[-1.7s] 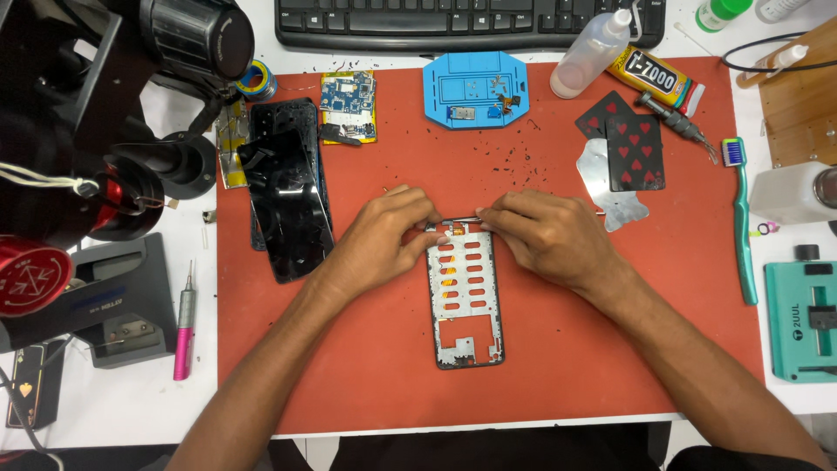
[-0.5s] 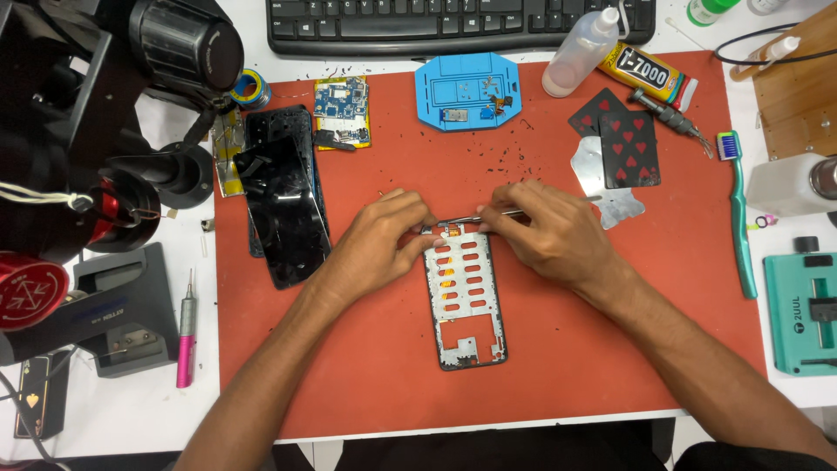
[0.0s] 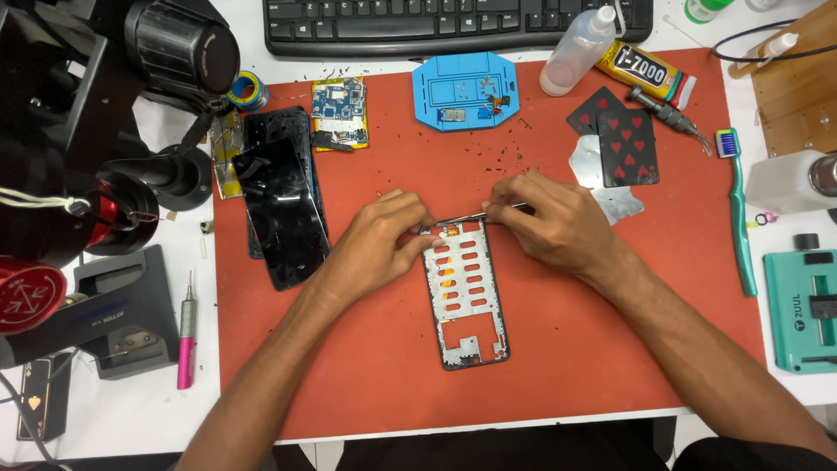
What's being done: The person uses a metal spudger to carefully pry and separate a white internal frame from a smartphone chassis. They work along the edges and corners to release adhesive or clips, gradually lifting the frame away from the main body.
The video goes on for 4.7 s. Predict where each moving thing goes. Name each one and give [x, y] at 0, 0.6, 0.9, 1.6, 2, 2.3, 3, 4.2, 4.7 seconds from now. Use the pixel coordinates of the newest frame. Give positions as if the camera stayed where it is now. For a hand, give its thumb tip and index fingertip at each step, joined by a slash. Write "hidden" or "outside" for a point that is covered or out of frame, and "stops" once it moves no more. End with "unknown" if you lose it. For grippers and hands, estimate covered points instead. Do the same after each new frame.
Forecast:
metal spudger: [510, 207] [509, 211] [500, 206] [503, 209] [500, 212] [504, 206] [499, 209] [494, 212] [510, 208]
left hand: [438, 240]/[435, 227] [438, 242]/[436, 227] [438, 240]/[435, 227] [439, 241]/[438, 225] [437, 241]/[438, 225] [439, 240]/[438, 224] [437, 240]/[438, 224] [437, 240]/[438, 224] [453, 238]/[454, 219]
right hand: [491, 205]/[498, 215] [499, 205]/[500, 211] [500, 201]/[516, 201] [525, 192]/[523, 214] [499, 202]/[522, 210] [495, 204]/[513, 200] [501, 200]/[511, 205] [488, 205]/[509, 211] [485, 215]/[482, 208]

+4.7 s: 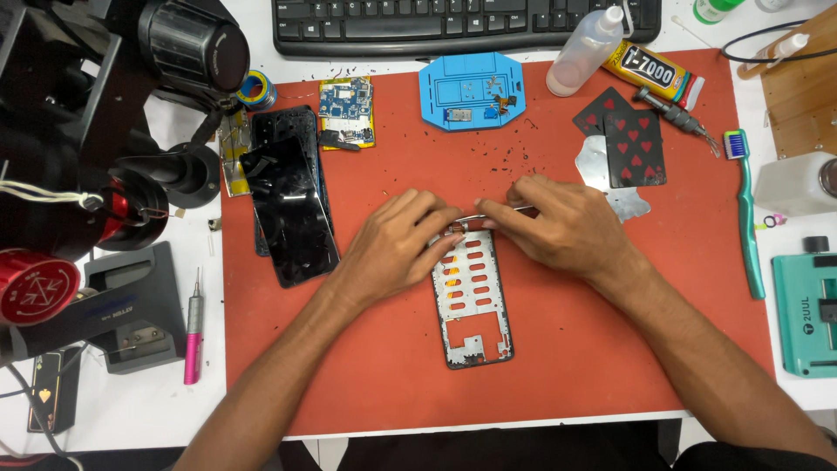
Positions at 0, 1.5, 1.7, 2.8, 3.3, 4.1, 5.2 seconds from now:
metal spudger: [515, 207] [487, 232] [494, 224] [523, 205] [477, 217] stops
left hand: [458, 236]/[459, 217] [468, 245]/[467, 244] [479, 230]/[473, 235] [441, 191]/[451, 186] [425, 235]/[426, 221] [445, 263]/[428, 224] [447, 261]/[430, 228]
right hand: [490, 213]/[487, 207] [483, 241]/[508, 234] [490, 231]/[510, 221] [499, 204]/[487, 201] [484, 215]/[481, 214] [491, 207]/[488, 218] [489, 206]/[493, 218]

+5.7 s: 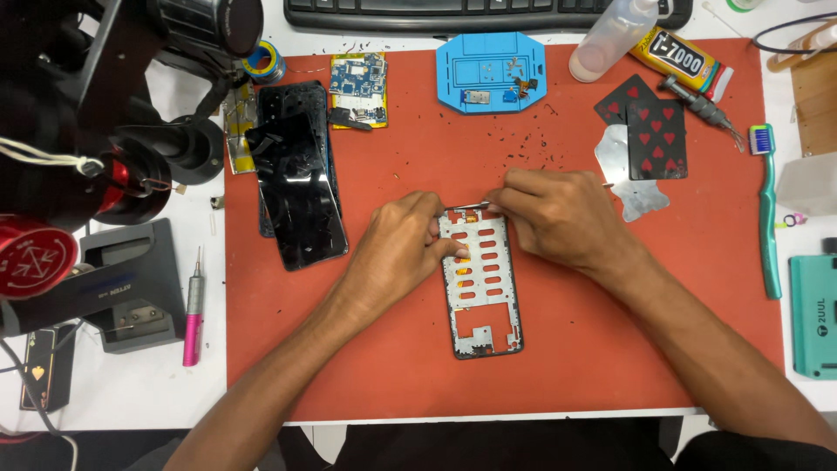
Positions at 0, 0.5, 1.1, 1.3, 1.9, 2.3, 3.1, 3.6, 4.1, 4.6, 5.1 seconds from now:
metal spudger: [487, 204] [512, 200] [492, 203] [509, 202] [503, 202] [503, 201] [504, 201] [514, 201] [478, 206] [475, 205] [515, 201]
right hand: [494, 195]/[500, 207] [523, 189]/[528, 203] [499, 192]/[511, 208] [520, 191]/[531, 205] [513, 193]/[521, 207] [513, 192]/[522, 204] [516, 193]/[523, 201] [525, 192]/[531, 199] [487, 199]/[492, 208] [482, 199]/[487, 206] [485, 206]/[486, 208]

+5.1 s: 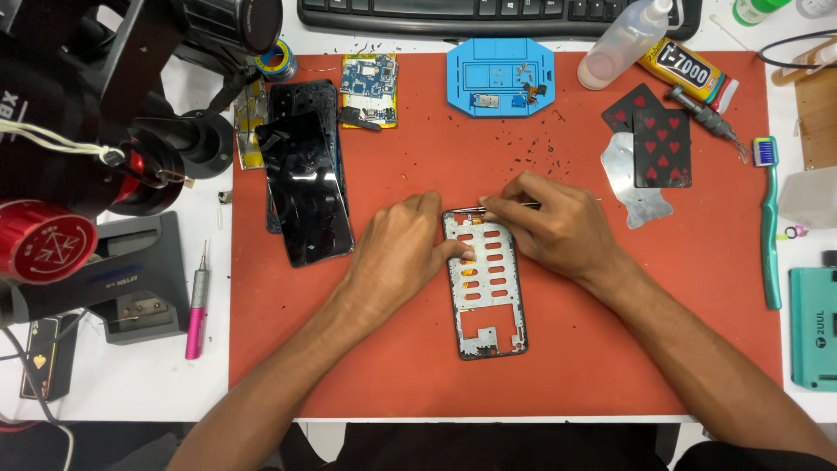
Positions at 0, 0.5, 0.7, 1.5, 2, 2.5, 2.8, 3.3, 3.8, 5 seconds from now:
metal spudger: [521, 204] [521, 204] [518, 205] [503, 203] [504, 205] [513, 198] [512, 202] [516, 197] [529, 202] [499, 239]
left hand: [461, 252]/[434, 219] [462, 252]/[440, 219] [462, 252]/[440, 219] [461, 252]/[440, 221] [460, 251]/[441, 222] [459, 253]/[441, 218] [456, 254]/[439, 220] [454, 250]/[440, 219] [464, 233]/[468, 227] [481, 248]/[475, 250]
right hand: [490, 208]/[491, 211] [498, 203]/[498, 205] [499, 207]/[500, 211] [497, 200]/[507, 199] [500, 194]/[514, 202] [500, 192]/[519, 189] [520, 190]/[526, 201] [520, 179]/[520, 184] [497, 209]/[494, 190] [503, 237]/[520, 239]

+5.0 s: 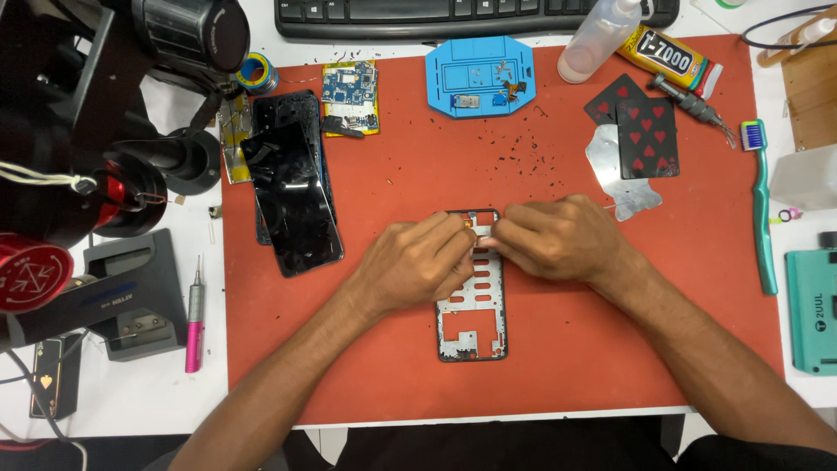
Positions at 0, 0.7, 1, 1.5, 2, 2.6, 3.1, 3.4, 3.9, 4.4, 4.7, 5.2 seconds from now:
metal spudger: [487, 237] [563, 158] [554, 151] [503, 210] [498, 210] [496, 208] [503, 204] [511, 200] [513, 198] [502, 198] stops
left hand: [468, 247]/[463, 248] [500, 167]/[500, 159] [459, 178]/[469, 159] [438, 238]/[429, 217] [444, 246]/[428, 219] stops
right hand: [490, 235]/[508, 235] [546, 169]/[561, 156] [561, 157]/[544, 141] [479, 215]/[476, 215] [476, 211]/[473, 216] [480, 208]/[473, 216] [483, 207]/[466, 209] [484, 203]/[486, 202] [484, 200]/[485, 197] [490, 197]/[498, 190] [494, 197]/[522, 205] [498, 195]/[522, 202]

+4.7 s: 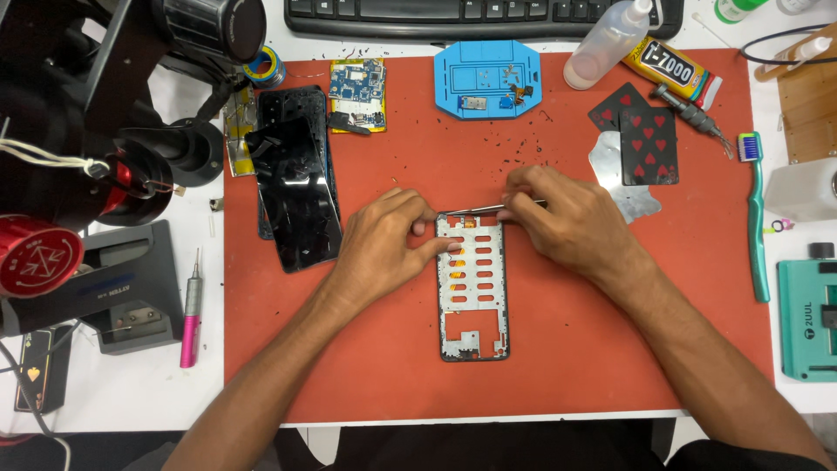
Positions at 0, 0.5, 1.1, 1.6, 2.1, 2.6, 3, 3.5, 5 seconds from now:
right hand: [500, 201]/[526, 209] [503, 199]/[526, 206] [495, 197]/[513, 194] [500, 194]/[516, 193] [518, 187]/[529, 199] [516, 189]/[530, 204] [510, 191]/[530, 204] [509, 190]/[520, 199] [509, 191]/[514, 206]

